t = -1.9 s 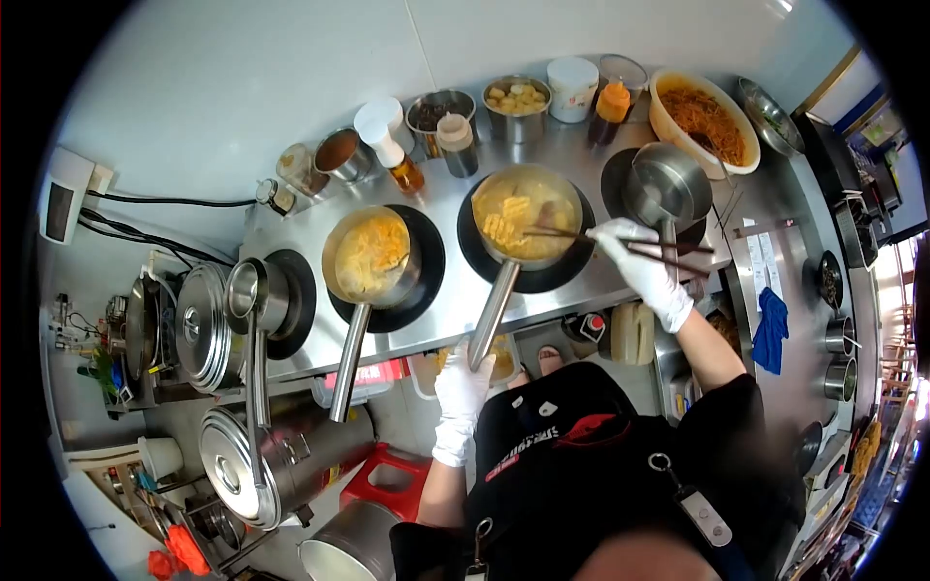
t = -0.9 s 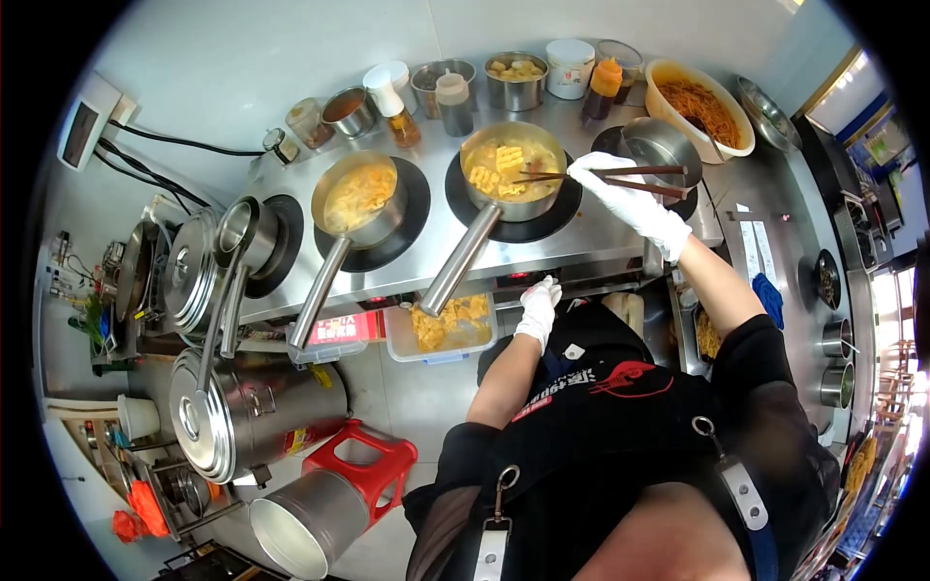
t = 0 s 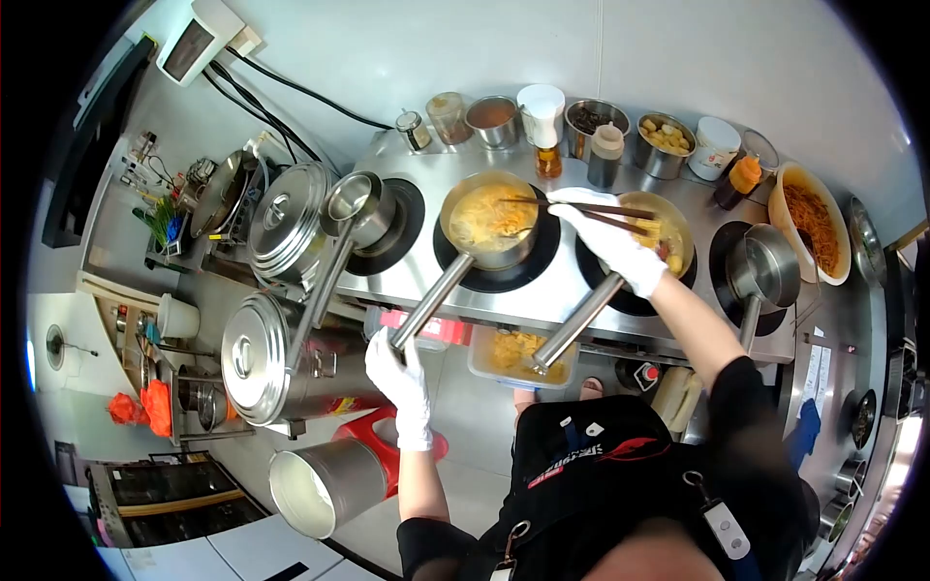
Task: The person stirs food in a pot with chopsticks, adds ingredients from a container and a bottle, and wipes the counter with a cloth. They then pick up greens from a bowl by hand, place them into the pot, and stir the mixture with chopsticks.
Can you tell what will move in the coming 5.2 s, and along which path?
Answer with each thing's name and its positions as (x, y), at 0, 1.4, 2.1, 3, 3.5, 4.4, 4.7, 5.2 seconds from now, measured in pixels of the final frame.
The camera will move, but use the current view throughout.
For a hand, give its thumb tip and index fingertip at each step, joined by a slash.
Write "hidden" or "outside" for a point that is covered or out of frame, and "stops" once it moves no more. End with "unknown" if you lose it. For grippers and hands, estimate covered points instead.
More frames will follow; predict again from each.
long dark wooden chopsticks: (578, 209) (583, 210) (719, 307) (746, 306) (738, 308) (767, 307) (756, 296) (755, 274)
left hand: (410, 340)/(384, 330) (423, 327)/(402, 310) (445, 313)/(420, 285) (518, 342)/(500, 324) (585, 343)/(568, 323) (609, 332)/(595, 310) (601, 329)/(588, 309) (576, 336)/(565, 319)
right hand: (556, 212)/(553, 203) (565, 205)/(563, 203) (709, 302)/(706, 295) (736, 304)/(731, 290) (732, 300)/(730, 293) (763, 303)/(760, 297) (752, 292)/(748, 294) (742, 265)/(738, 259)

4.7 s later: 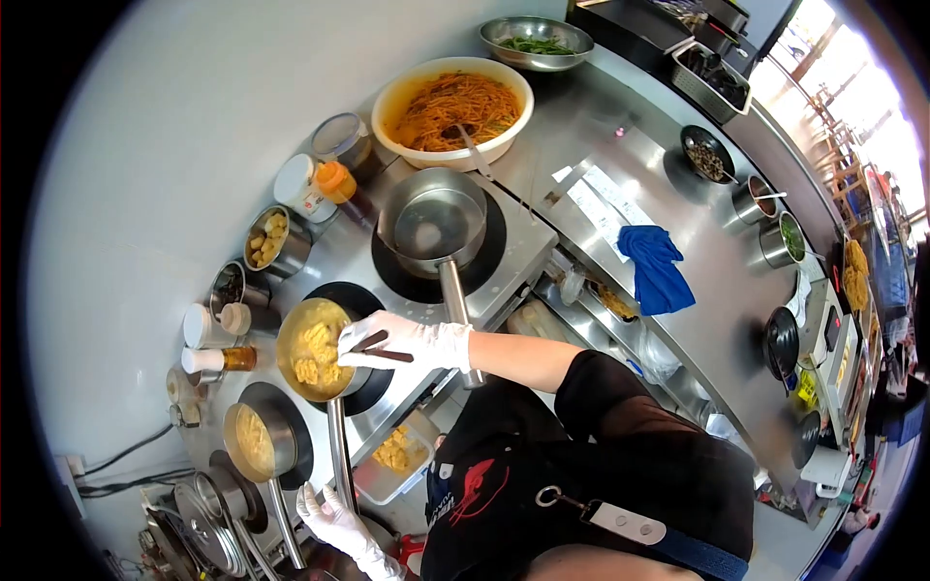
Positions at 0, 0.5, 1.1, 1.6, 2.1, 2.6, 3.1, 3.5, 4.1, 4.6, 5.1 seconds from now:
long dark wooden chopsticks: (363, 350) (337, 343) (338, 353) (350, 341) (345, 341) (328, 362) (319, 389) (321, 386) (341, 387) (359, 347) (360, 359)
left hand: (324, 489)/(306, 486) (326, 500)/(308, 501) (326, 506)/(308, 505) (326, 512)/(309, 512) (318, 514)/(302, 513) (313, 518)/(296, 516) (311, 517)/(293, 513) stops
right hand: (346, 366)/(357, 358) (319, 356)/(315, 354) (323, 369)/(321, 364) (339, 352)/(337, 350) (331, 350)/(329, 346) (313, 372)/(313, 363) (312, 392)/(310, 390) (317, 387)/(315, 386) (339, 380)/(339, 378) (353, 341)/(352, 339) (355, 365)/(351, 361)

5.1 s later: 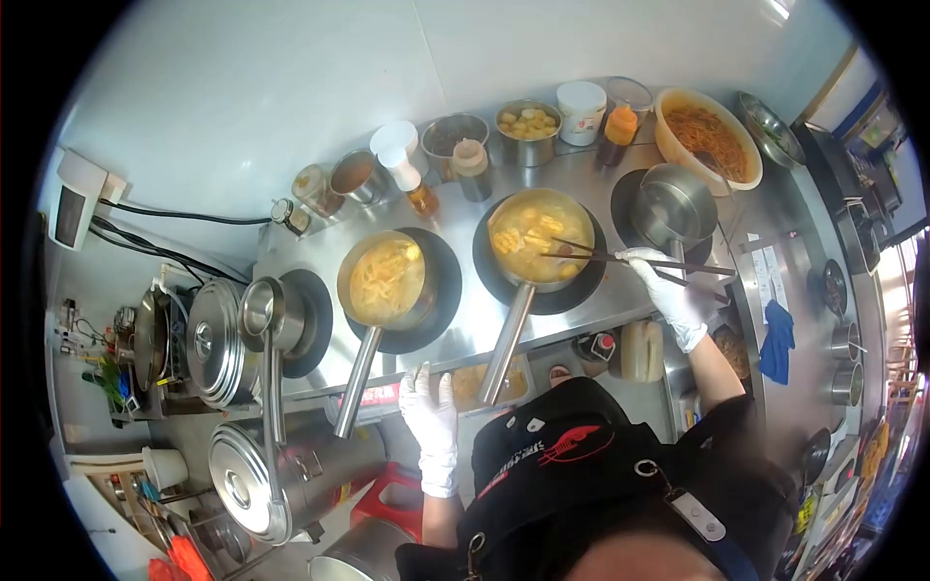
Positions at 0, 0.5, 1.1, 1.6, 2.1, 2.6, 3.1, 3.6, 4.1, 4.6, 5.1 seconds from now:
long dark wooden chopsticks: (639, 261) (643, 263) (641, 263) (600, 277) (600, 283) (601, 280) (599, 280) (496, 270) (429, 271) (584, 233) (637, 264)
left hand: (444, 379)/(425, 366) (439, 382)/(419, 370) (433, 386)/(414, 375) (435, 383)/(415, 372) (435, 380)/(414, 368) (434, 379)/(414, 367) (434, 379)/(415, 368) (364, 399)/(339, 391) (372, 409)/(349, 397) (377, 395)/(345, 382) (429, 366)/(402, 349)
right hand: (633, 264)/(625, 259) (632, 261)/(624, 259) (632, 260)/(624, 258) (592, 282)/(587, 273) (587, 283)/(582, 276) (588, 281)/(583, 273) (587, 280)/(582, 273) (483, 272)/(476, 264) (405, 280)/(402, 278) (562, 229)/(553, 226) (626, 263)/(620, 259)

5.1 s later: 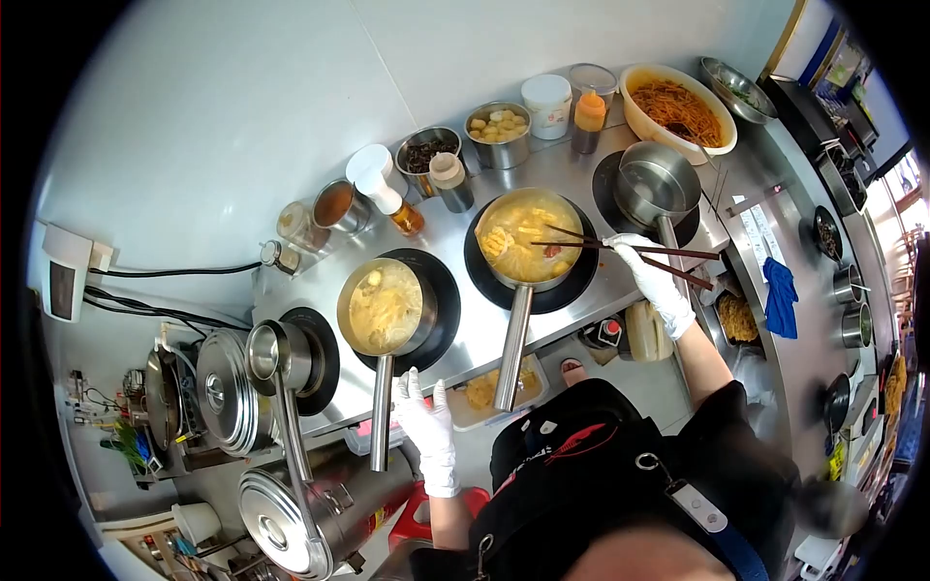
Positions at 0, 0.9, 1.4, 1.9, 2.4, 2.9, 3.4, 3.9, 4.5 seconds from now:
long dark wooden chopsticks: (628, 248) (598, 253) (638, 256) (633, 260) (639, 268) (644, 271) (624, 226) (661, 215) (467, 326)
left hand: (441, 383)/(412, 371) (460, 388)/(435, 378) (457, 388)/(435, 377) (455, 389)/(433, 378) (458, 388)/(437, 378) (459, 390)/(436, 381) (460, 385)/(437, 376) (460, 378)/(438, 366) (483, 311)/(489, 294)
right hand: (618, 250)/(611, 246) (587, 257)/(581, 252) (628, 259)/(622, 252) (620, 260)/(615, 252) (623, 270)/(621, 266) (628, 267)/(625, 265) (601, 226)/(612, 234) (634, 211)/(635, 218) (511, 290)/(497, 292)

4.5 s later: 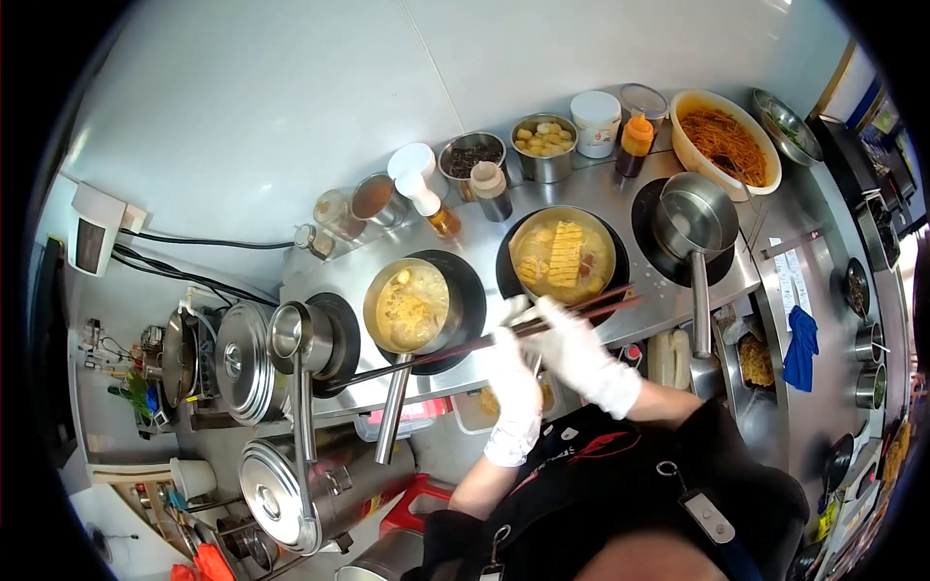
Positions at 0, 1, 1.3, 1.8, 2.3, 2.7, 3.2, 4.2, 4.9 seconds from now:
long dark wooden chopsticks: (487, 343) (323, 460) (320, 455) (329, 463) (359, 436) (378, 418) (366, 424) (481, 366) (583, 342)
translucent squeeze bottle with dark seasoning: (491, 192) (454, 216) (429, 279) (439, 276) (573, 247) (623, 262) (552, 201) (472, 205) (472, 205)
left hand: (504, 332)/(513, 315) (307, 457)/(326, 454) (309, 449)/(330, 451) (321, 455)/(342, 458) (346, 427)/(368, 430) (365, 410)/(391, 416) (354, 414)/(376, 418) (429, 341)/(448, 343) (559, 308)/(577, 312)
right hand: (534, 314)/(521, 314) (446, 227)/(468, 197) (448, 276)/(435, 259) (458, 287)/(445, 263) (592, 266)/(577, 230) (641, 261)/(628, 248) (542, 216)/(538, 172) (735, 258)/(730, 248) (802, 349)/(806, 348)

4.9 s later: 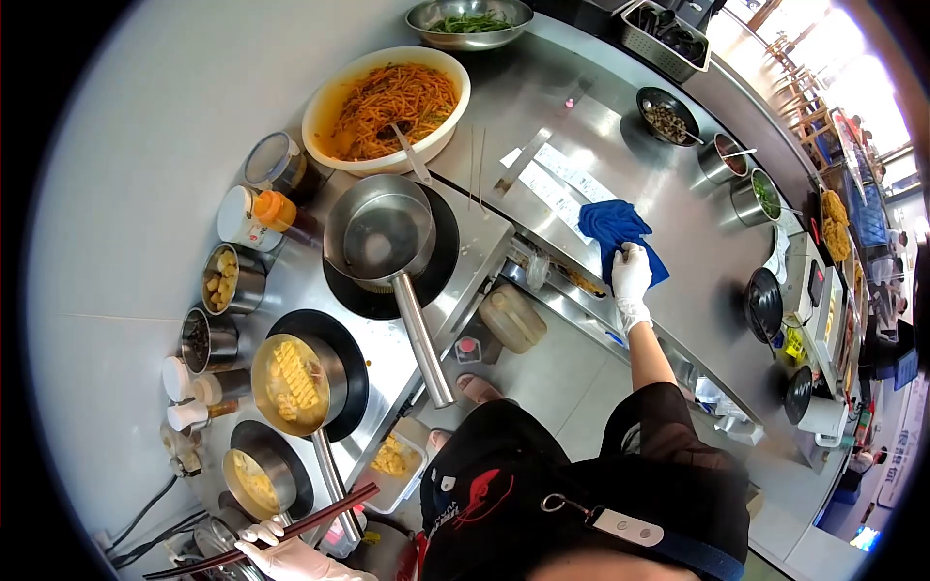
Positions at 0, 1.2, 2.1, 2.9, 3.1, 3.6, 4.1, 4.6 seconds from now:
long dark wooden chopsticks: (270, 540) (270, 529) (273, 529) (258, 539) (261, 550) (280, 580) (266, 572) outside
orange squeeze bottle of chili oil: (286, 218) (286, 218) (286, 218) (286, 218) (286, 218) (279, 210) (254, 319) (283, 334)
blue cloth: (622, 238) (618, 238) (618, 238) (607, 247) (573, 258) stops
left hand: (235, 541)/(248, 531) (238, 525)/(254, 519) (241, 528)/(258, 522) (240, 538)/(258, 530) (246, 549)/(262, 541) (273, 580)/(285, 570) (259, 571)/(271, 564) (269, 580)/(281, 572)
right hand: (619, 252)/(624, 247) (624, 248)/(624, 252) (618, 250)/(620, 252) (584, 237)/(587, 229) (374, 252)/(373, 226) (263, 234)/(282, 198) (259, 322)/(231, 303) (276, 352)/(272, 348)

